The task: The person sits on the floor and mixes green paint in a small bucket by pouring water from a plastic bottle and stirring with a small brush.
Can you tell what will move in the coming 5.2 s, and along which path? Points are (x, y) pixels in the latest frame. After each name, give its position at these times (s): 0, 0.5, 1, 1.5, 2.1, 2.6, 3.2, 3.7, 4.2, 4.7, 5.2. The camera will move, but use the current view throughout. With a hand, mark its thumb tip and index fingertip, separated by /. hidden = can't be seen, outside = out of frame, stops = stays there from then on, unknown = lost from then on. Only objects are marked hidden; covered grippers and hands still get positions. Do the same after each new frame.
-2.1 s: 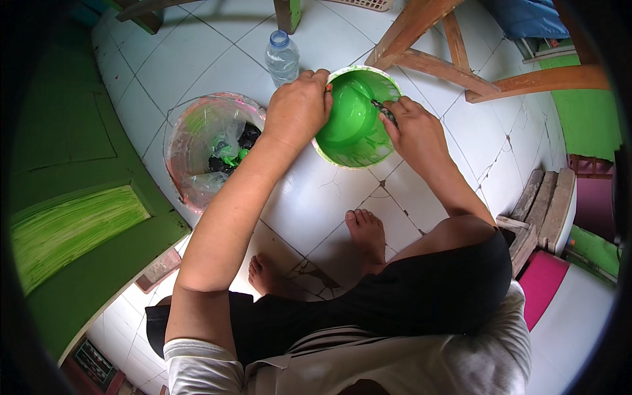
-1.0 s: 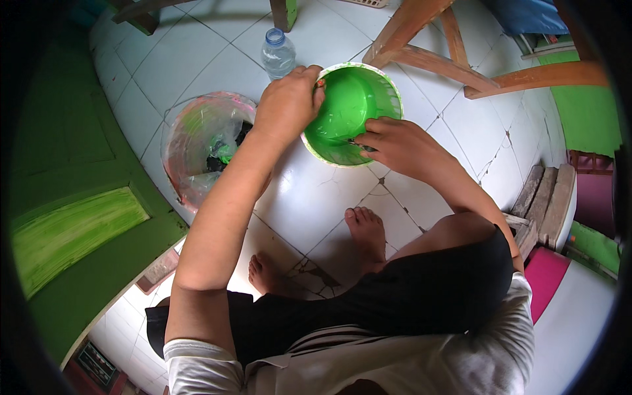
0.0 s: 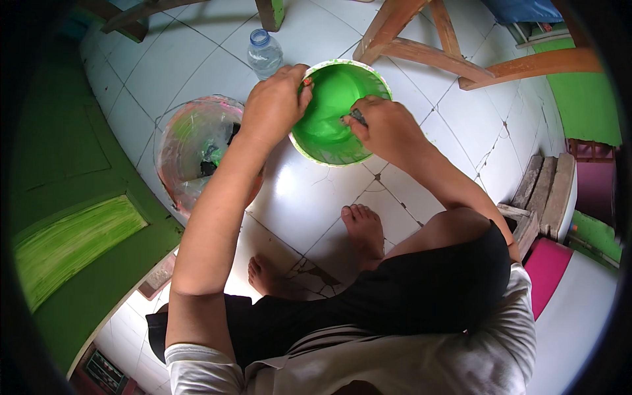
dark-handled paintbrush: (352, 118) (334, 134) (356, 94) (338, 129) (340, 117) (361, 103) (339, 124) (345, 87) (342, 108) (325, 113) (334, 131)
left hand: (308, 89)/(305, 74) (309, 90)/(303, 78) (312, 88)/(308, 78) (315, 88)/(311, 79) (319, 85)/(315, 75) (322, 85)/(318, 74) (321, 83)/(317, 75) (313, 83)/(308, 71) (311, 83)/(305, 71) stops
right hand: (349, 118)/(359, 112) (341, 138)/(344, 127) (361, 108)/(367, 101) (343, 133)/(348, 123) (350, 129)/(350, 116) (365, 112)/(370, 102) (349, 126)/(352, 116) (365, 108)/(359, 95) (371, 124)/(358, 110) (350, 133)/(336, 122) (340, 136)/(348, 131)

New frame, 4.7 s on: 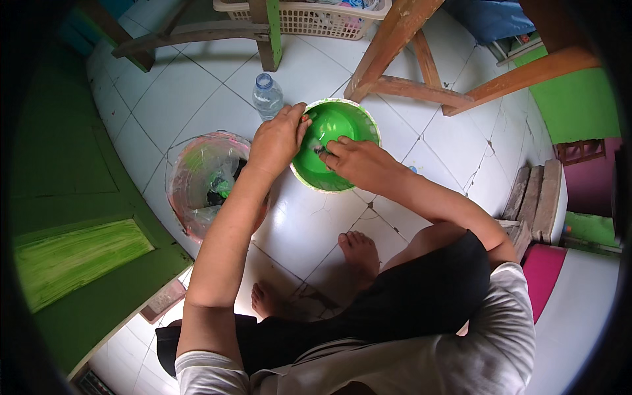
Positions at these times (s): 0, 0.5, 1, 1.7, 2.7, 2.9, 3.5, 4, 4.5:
dark-handled paintbrush: (320, 149) (329, 165) (348, 122) (349, 152) (344, 132) (344, 131) (316, 138) (341, 129) (336, 158)
left hand: (307, 123)/(301, 109) (308, 123)/(301, 109) (307, 121)/(302, 109) (304, 125)/(295, 119) (286, 128)/(291, 123) (287, 126)/(292, 119) (295, 120)/(296, 111) (293, 127)/(292, 114) (295, 127)/(291, 113)
right hand: (343, 166)/(330, 157) (334, 169)/(341, 164) (354, 132)/(363, 130) (352, 153)/(359, 146) (348, 137)/(357, 135) (346, 137)/(353, 133) (334, 150)/(326, 144) (345, 138)/(352, 131) (343, 160)/(347, 152)

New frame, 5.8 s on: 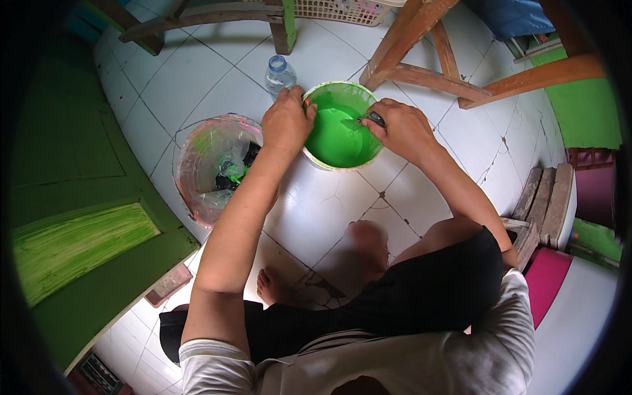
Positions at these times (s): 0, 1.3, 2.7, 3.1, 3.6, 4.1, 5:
small bucket of green paint: (342, 126) (343, 124) (360, 123) (344, 125) (335, 127) stops
dark-handled paintbrush: (364, 120) (396, 100) (189, 155) stops
blue bottle cap: hidden (426, 167) (426, 167) (430, 159) (364, 81) (253, 63) (257, 66)
left hand: (314, 106)/(300, 98) (317, 102)/(304, 104) (324, 102)/(311, 103) (318, 105)/(297, 107) (283, 86)/(254, 77) (294, 78)/(274, 63) (291, 82)/(274, 67)
right hand: (370, 123)/(375, 114) (424, 90)/(425, 90) (431, 140)/(436, 124) (421, 161)/(427, 154) (383, 96)/(382, 79) (291, 66)/(278, 54) (273, 70)/(288, 55)

